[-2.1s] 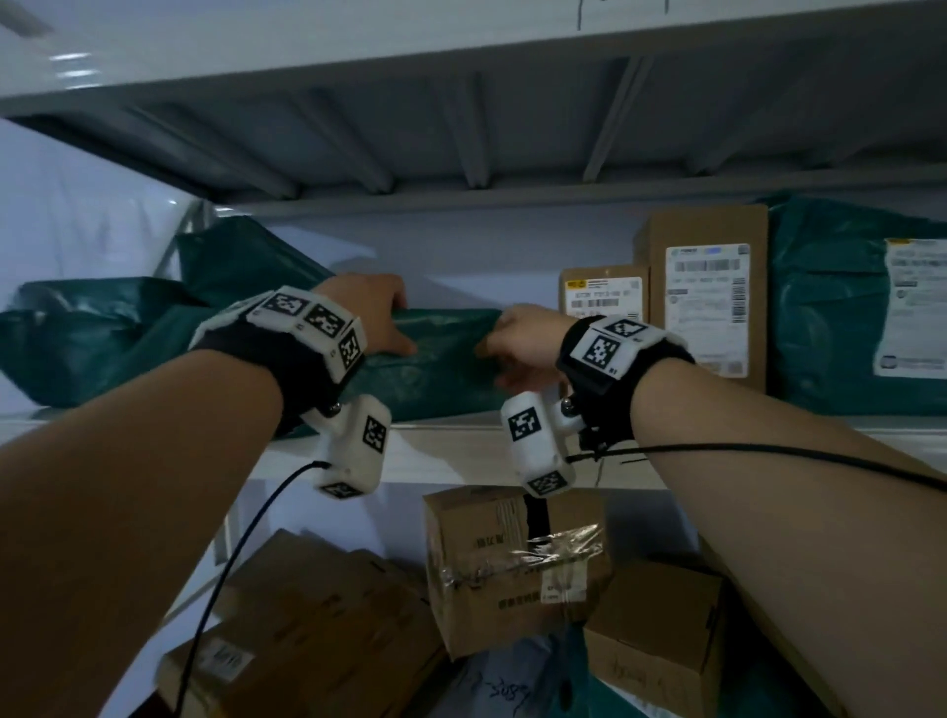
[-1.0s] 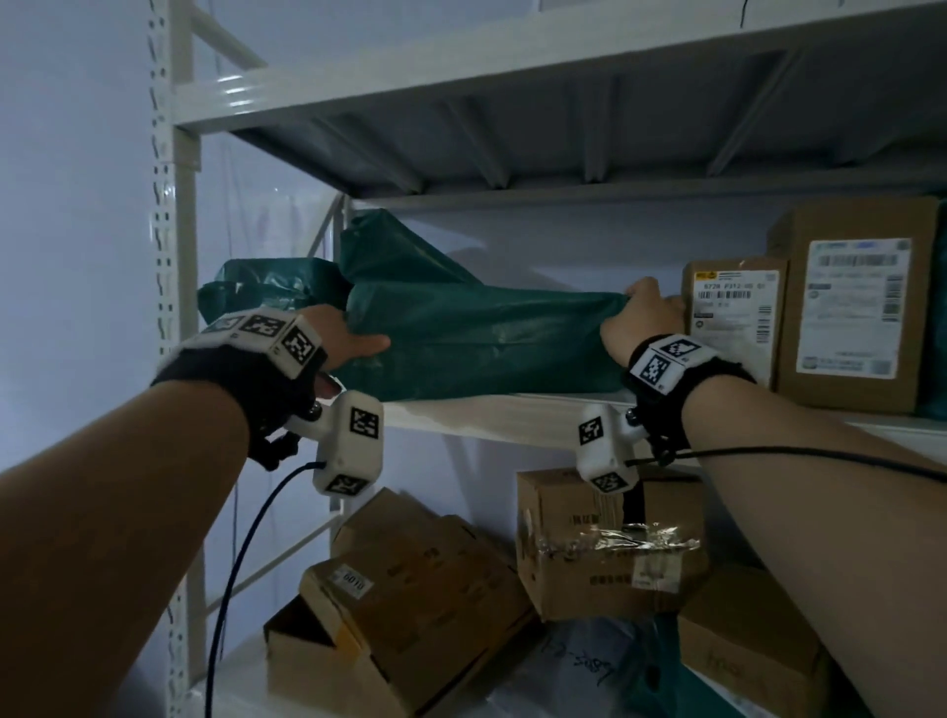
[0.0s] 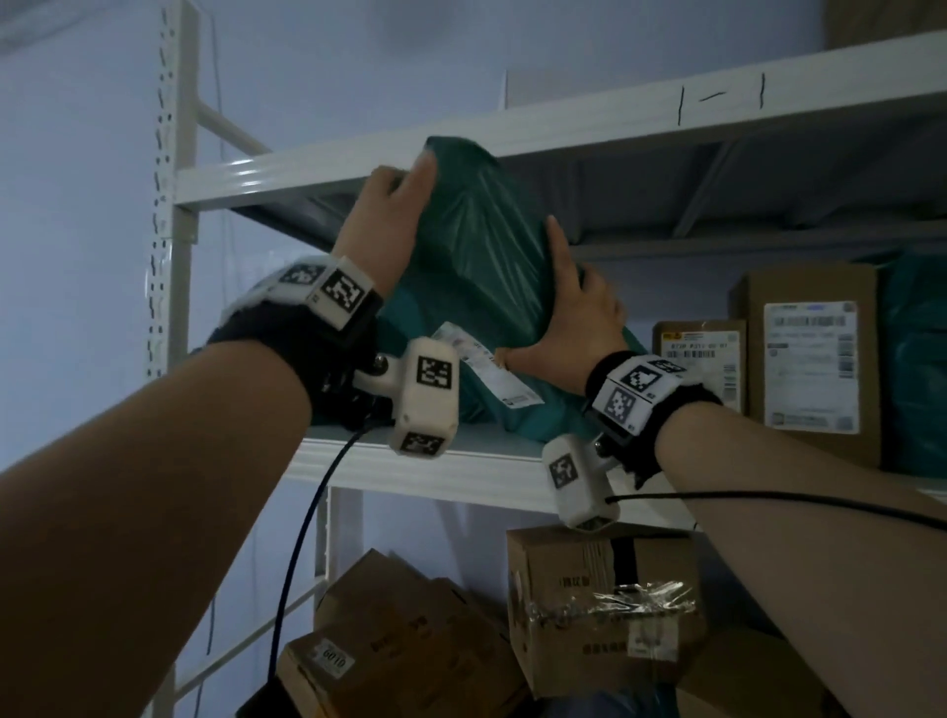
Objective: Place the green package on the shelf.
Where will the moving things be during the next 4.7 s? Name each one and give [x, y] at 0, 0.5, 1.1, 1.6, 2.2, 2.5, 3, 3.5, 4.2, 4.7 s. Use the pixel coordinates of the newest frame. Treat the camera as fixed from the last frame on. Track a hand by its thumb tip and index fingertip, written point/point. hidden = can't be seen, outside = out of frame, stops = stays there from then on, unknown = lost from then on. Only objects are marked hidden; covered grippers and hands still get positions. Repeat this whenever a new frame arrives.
large green mailer package: [481, 296] [507, 301] [529, 318] [528, 317] [545, 316] [548, 315] [555, 315] [557, 315] stops
left hand: [433, 138]/[432, 203] [426, 338]/[393, 324] [460, 407]/[466, 405] [480, 407]/[460, 400] [486, 426]/[464, 398] [486, 425]/[470, 392] [485, 427]/[459, 364] [480, 427]/[462, 422] [483, 440]/[454, 415] [357, 361]/[353, 354]
right hand: [496, 351]/[556, 212] [559, 295]/[597, 245] [591, 355]/[602, 317] [644, 335]/[633, 335] [654, 374]/[643, 387] [659, 369]/[643, 385] [632, 369]/[622, 376] [609, 401]/[602, 412] [599, 409]/[596, 425] [429, 373]/[424, 382]

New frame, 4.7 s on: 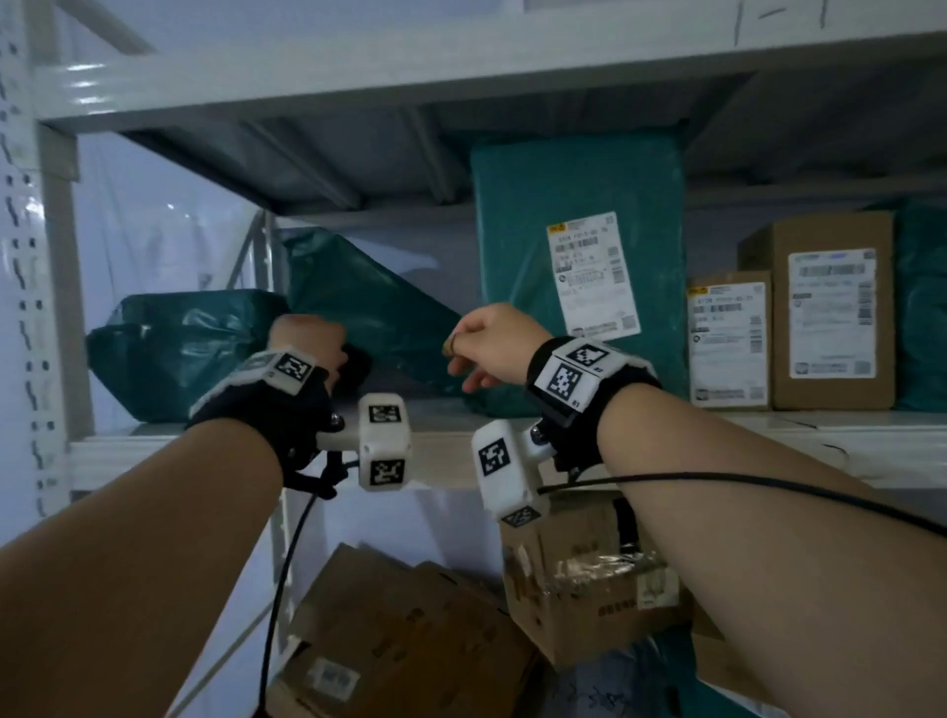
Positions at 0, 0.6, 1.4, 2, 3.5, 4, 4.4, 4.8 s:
medium green mailer package: [373, 308] [354, 307] [345, 303] [323, 301] [351, 317] [324, 372] [331, 372] [318, 340]
left hand: [337, 334]/[337, 326] [328, 276]/[313, 268] [312, 278]/[310, 265] [332, 296]/[323, 325] [309, 223]/[321, 253] [269, 344]/[255, 339] [265, 351]/[257, 355] [235, 319]/[227, 310]
right hand: [446, 343]/[444, 355] [391, 341]/[401, 324] [379, 317]/[439, 279] [378, 310]/[399, 321] [369, 328]/[370, 226] [342, 372]/[381, 313] [392, 370]/[410, 315] [385, 290]/[378, 272]

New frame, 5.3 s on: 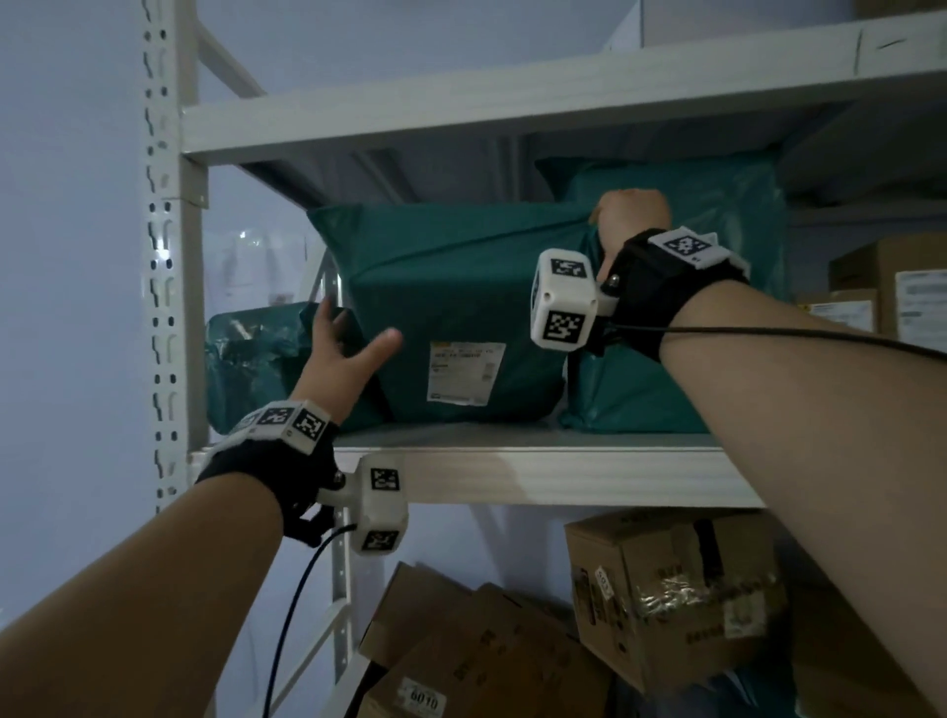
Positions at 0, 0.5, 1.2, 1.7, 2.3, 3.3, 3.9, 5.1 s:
medium green mailer package: [451, 314] [475, 309] [463, 300] [469, 315] [458, 312] [475, 309] [482, 310] [483, 302]
left hand: [405, 322]/[336, 292] [445, 291]/[393, 243] [399, 241]/[361, 243] [400, 345]/[399, 349] [406, 377]/[402, 389] [439, 403]/[413, 376] [441, 413]/[417, 382] [313, 363]/[305, 373]
right hand: [608, 208]/[594, 217] [590, 194]/[593, 212] [551, 210]/[566, 189] [526, 314]/[544, 279] [544, 333]/[554, 332] [577, 315]/[579, 339] [567, 338]/[579, 348] [345, 356]/[343, 353]

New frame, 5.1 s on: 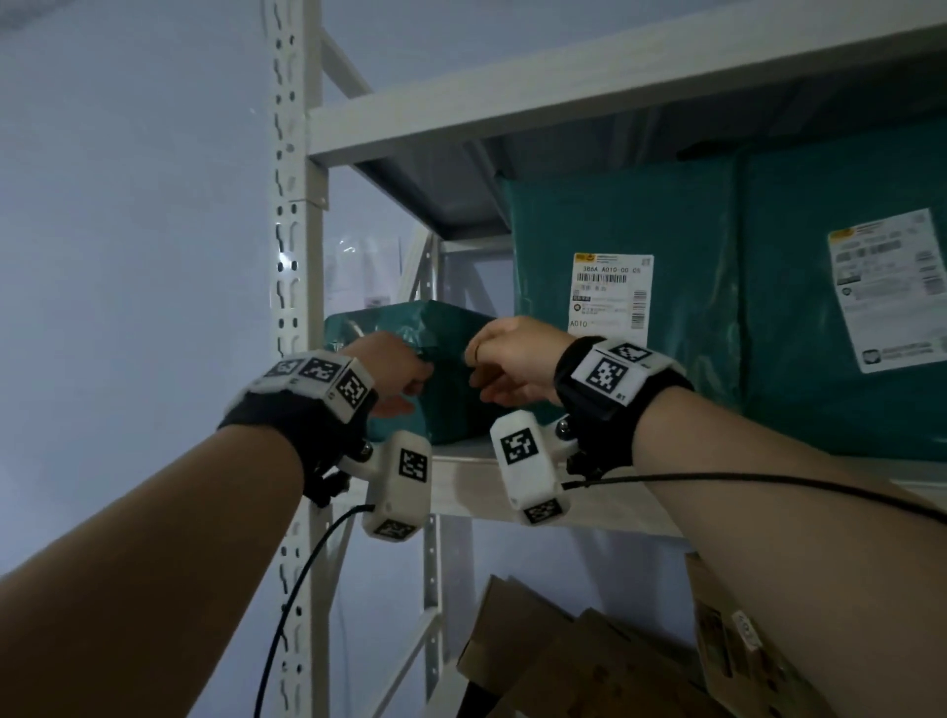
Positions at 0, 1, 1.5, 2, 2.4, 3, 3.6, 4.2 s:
small green mailer package: [422, 367] [430, 309] [420, 302] [433, 296] [429, 293] [425, 301] [423, 300] [431, 314]
left hand: [430, 364]/[425, 375] [402, 260]/[363, 245] [400, 345]/[360, 309] [371, 293]/[345, 299] [358, 280]/[350, 282] [356, 265]/[356, 274] [405, 308]/[368, 295] [419, 361]/[400, 353]
right hand: [467, 357]/[464, 354] [497, 249]/[489, 259] [528, 195]/[518, 215] [468, 302]/[477, 273] [486, 279]/[484, 264] [504, 291]/[506, 241] [476, 297]/[482, 250] [475, 322]/[488, 317]

